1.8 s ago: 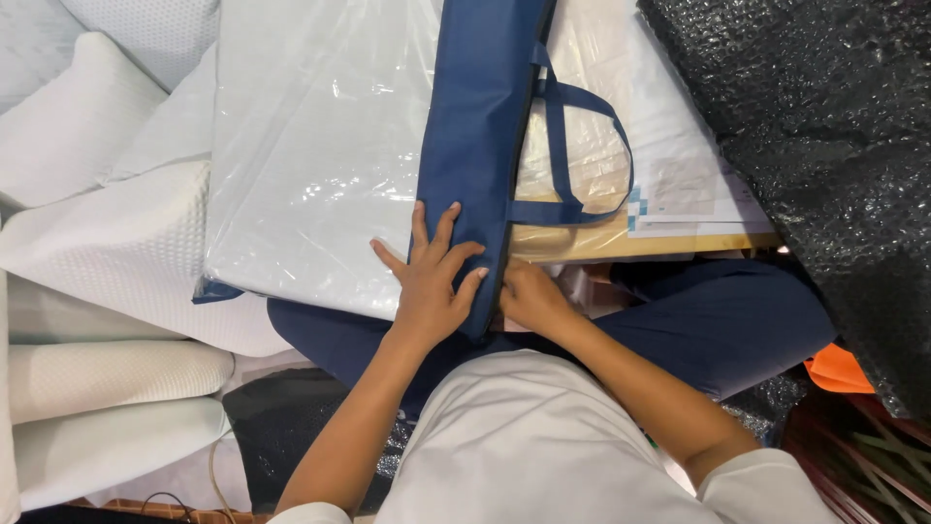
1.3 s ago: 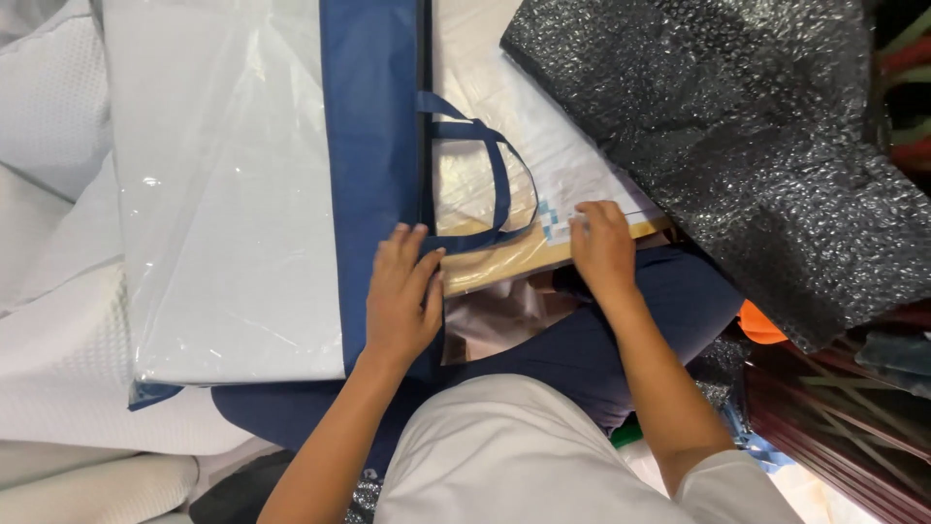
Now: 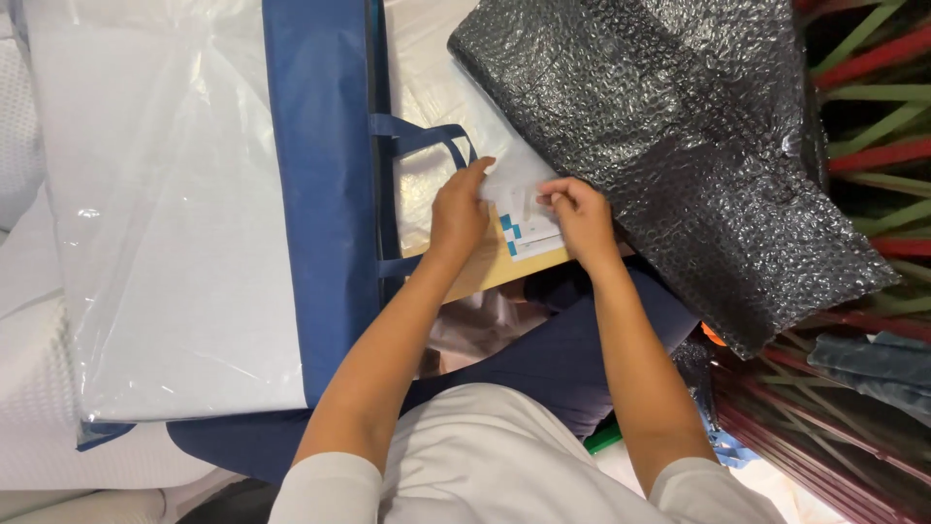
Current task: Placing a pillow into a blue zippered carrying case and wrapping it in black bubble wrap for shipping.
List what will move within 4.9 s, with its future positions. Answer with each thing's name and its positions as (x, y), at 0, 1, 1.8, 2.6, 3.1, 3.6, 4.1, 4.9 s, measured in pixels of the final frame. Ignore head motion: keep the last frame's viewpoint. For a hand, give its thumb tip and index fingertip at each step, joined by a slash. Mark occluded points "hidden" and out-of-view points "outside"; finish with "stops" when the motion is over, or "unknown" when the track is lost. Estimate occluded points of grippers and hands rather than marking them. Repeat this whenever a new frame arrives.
pillow in blue and clear zippered case: (218, 189) (218, 189) (218, 189) (218, 189) (218, 189) (218, 189) (218, 189) (221, 217)
printed product leaflet: (531, 196) (540, 223) (568, 257) (406, 147) (424, 109) (480, 135) (511, 133) (518, 180)
black bubble wrap sheet: (676, 153) (676, 153) (676, 153) (676, 176) (738, 64) (762, 50) (704, 76) (704, 76)
clear plastic sleeve of leaflets: (509, 175) (509, 196) (473, 222) (503, 197) stops
left hand: (481, 205)/(491, 161) (491, 200)/(489, 184) (484, 181)/(469, 168) (385, 175)/(339, 105) (373, 160)/(343, 100) (423, 155)/(404, 100) (449, 161)/(429, 104) (373, 255)/(380, 247)
right hand: (554, 199)/(539, 191) (541, 230)/(536, 225) (672, 154)/(661, 152) (541, 201)/(553, 150) (742, 105)/(774, 19) (632, 39)/outside (618, 54)/(639, 28) (568, 178)/(589, 140)

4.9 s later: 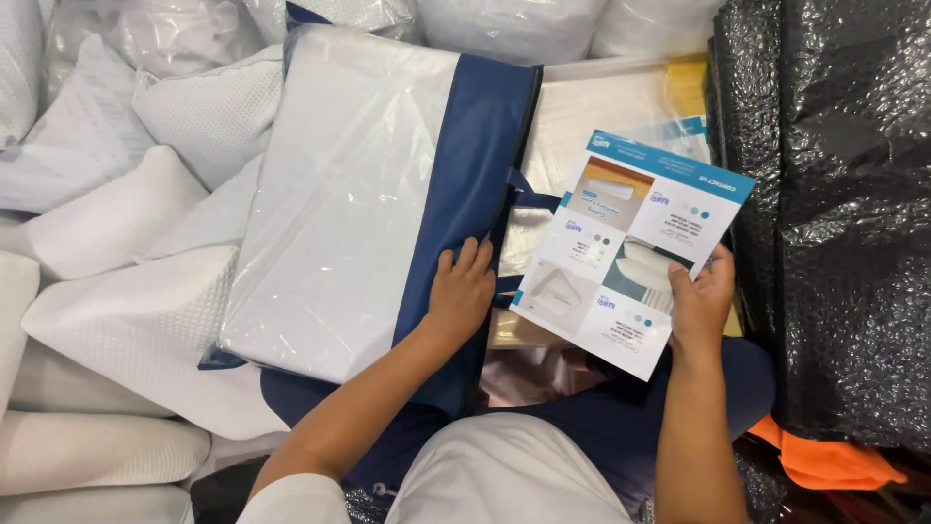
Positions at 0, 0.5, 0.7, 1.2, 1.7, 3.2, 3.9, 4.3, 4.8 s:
pillow in blue and clear zippered case: (378, 211) (373, 209) (346, 216) (309, 233) (313, 236) (309, 251) (317, 251) (361, 243) (363, 241)
printed product leaflet: (633, 250) (593, 223) (556, 216) (498, 227) (490, 225) (307, 284) (312, 266) stops
left hand: (475, 279)/(484, 275) (381, 259)/(399, 250) (402, 278)/(420, 241) (385, 258)/(387, 216) (248, 227)/(269, 168) (297, 257)/(352, 193) (420, 302)/(451, 247) (476, 335)/(464, 269) (492, 297)/(471, 240)
right hand: (673, 265)/(704, 236) (634, 243)/(665, 224) (601, 229)/(637, 213) (542, 250)/(574, 217) (567, 228)/(590, 173) (452, 232)/(445, 208) (476, 220)/(465, 215) (538, 272)/(534, 253) (525, 299)/(514, 278)

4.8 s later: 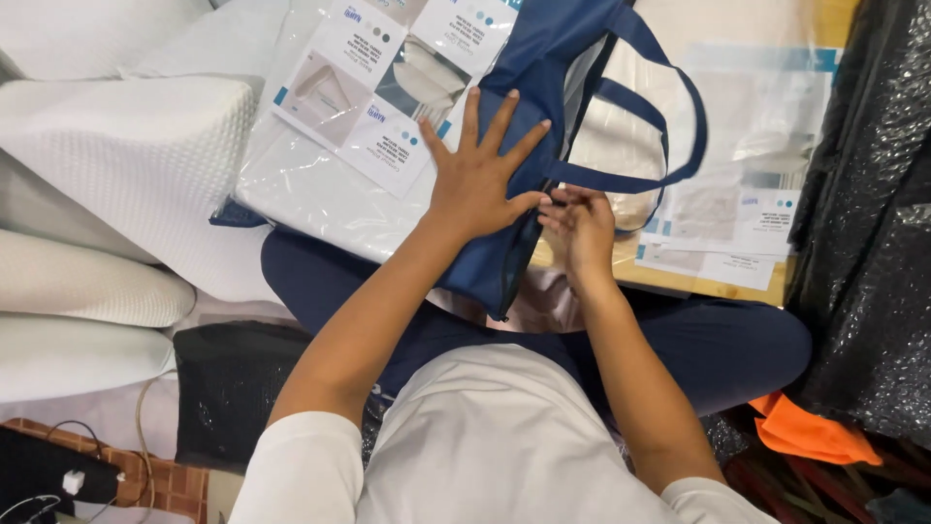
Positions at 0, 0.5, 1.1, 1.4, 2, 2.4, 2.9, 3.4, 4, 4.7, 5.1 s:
pillow in blue and clear zippered case: (422, 95) (443, 123) (438, 125) (434, 123) (441, 110) (449, 83) (476, 59) (504, 29) (493, 46) (494, 51) (496, 42)
left hand: (549, 197)/(544, 125) (444, 235)/(457, 232) (479, 302)/(477, 313) (501, 288)/(495, 297) (475, 309)/(467, 301) (455, 300)/(442, 296) (500, 237)/(498, 222) (496, 212)/(489, 215) (594, 96)/(562, 39) (571, 58)/(564, 54) (586, 60)/(581, 57)
right hand: (576, 211)/(569, 186) (526, 305)/(519, 295) (502, 314)/(510, 309) (503, 321)/(508, 309) (515, 276)/(518, 279) (539, 200)/(543, 198) (546, 209)/(543, 208) (598, 67)/(598, 87) outside outside outside

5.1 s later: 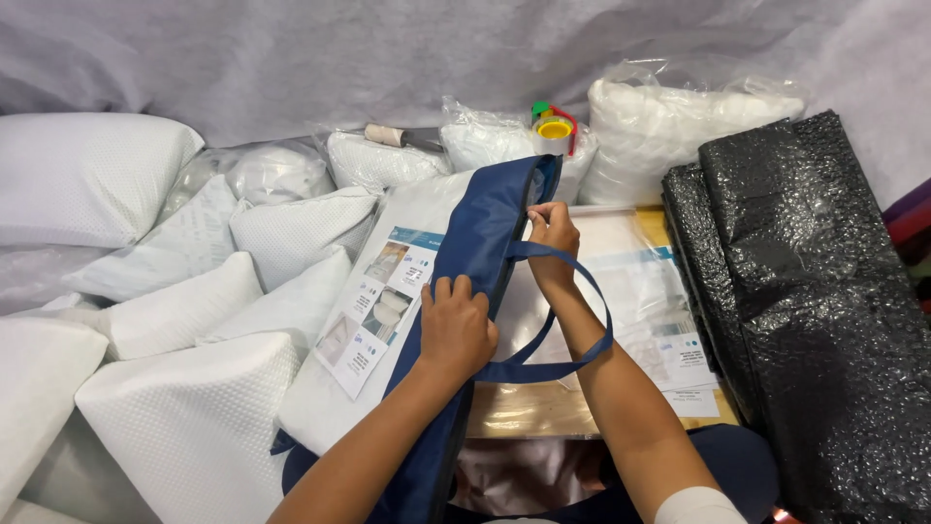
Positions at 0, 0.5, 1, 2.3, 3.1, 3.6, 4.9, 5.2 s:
pillow in blue and clear zippered case: (422, 313) (433, 308) (424, 324) (437, 368) (495, 299) (503, 300) (518, 314) (518, 314)
black bubble wrap sheet: (815, 306) (815, 306) (815, 306) (815, 306) (815, 306) (815, 306) (846, 335) (802, 352)
left hand: (481, 319)/(478, 317) (508, 300)/(503, 300) (515, 323)/(511, 324) (301, 453)/(283, 444) (380, 310)/(351, 289) (418, 307)/(395, 284) (407, 305)/(399, 283) (457, 309)/(455, 286)
right hand: (532, 213)/(535, 215) (563, 210)/(566, 213) (595, 202)/(595, 208) (605, 287)/(605, 289) (643, 343)/(672, 330) (604, 336)/(633, 304) (822, 342)/(837, 350) (653, 322)/(664, 326)

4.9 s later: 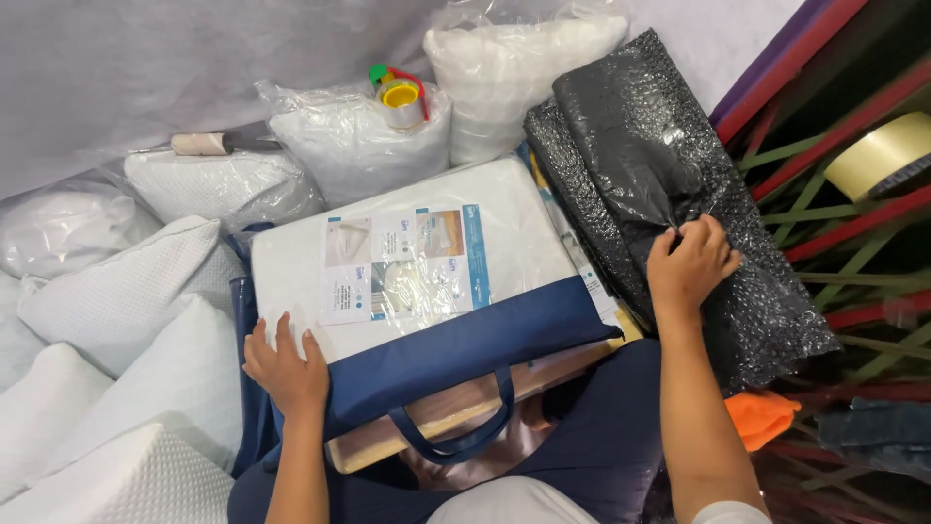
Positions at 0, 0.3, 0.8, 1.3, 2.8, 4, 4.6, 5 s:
black bubble wrap sheet: (684, 218) (657, 247) (419, 311) (393, 320) (340, 364) (363, 364) (380, 376) (373, 380)
left hand: (306, 334)/(287, 315) (359, 319)/(348, 297) (351, 321)/(369, 318) (305, 341)/(322, 332) (108, 435)/(50, 417) outside/(220, 477) (319, 429)/(287, 375) (262, 371)/(248, 350)
right hand: (671, 230)/(682, 233) (541, 262)/(551, 262) (445, 350)/(443, 333) (527, 278)/(535, 275) (574, 274)/(592, 234) (622, 324)/(626, 288) (537, 311)/(550, 259) (540, 252)/(545, 231)

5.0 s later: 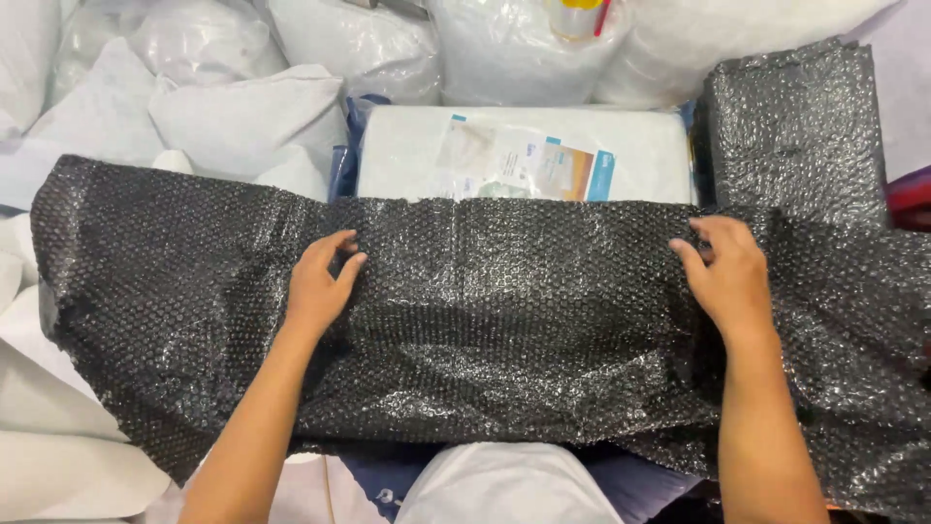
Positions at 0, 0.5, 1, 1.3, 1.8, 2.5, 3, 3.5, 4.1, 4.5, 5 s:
pillow in blue and clear zippered case: (524, 157) (523, 176) (535, 20) (528, 16) (553, 111) stops
black bubble wrap sheet: (502, 320) (485, 273) (485, 273) (485, 273) (485, 273) (459, 264) (478, 221) (488, 278) (484, 295) (489, 304) (486, 316)
left hand: (358, 261)/(351, 236) (380, 179)/(368, 189) (309, 49)/(274, 24) (333, 49)/(298, 19) (318, 141)/(313, 103) (250, 202)/(251, 185) (319, 171)/(286, 113) (413, 347)/(422, 292) (420, 394)/(434, 322) (399, 399)/(418, 318) (450, 298)/(448, 258)
right hand: (679, 245)/(695, 225) (646, 193)/(673, 183) (746, 53)/(820, 23) (710, 51)/(773, 12) (673, 158)/(690, 120) (770, 159)/(770, 165) (726, 176)/(783, 130) (664, 287)/(677, 243) (720, 369)/(684, 315) (738, 428)/(694, 368) (595, 283)/(607, 247)

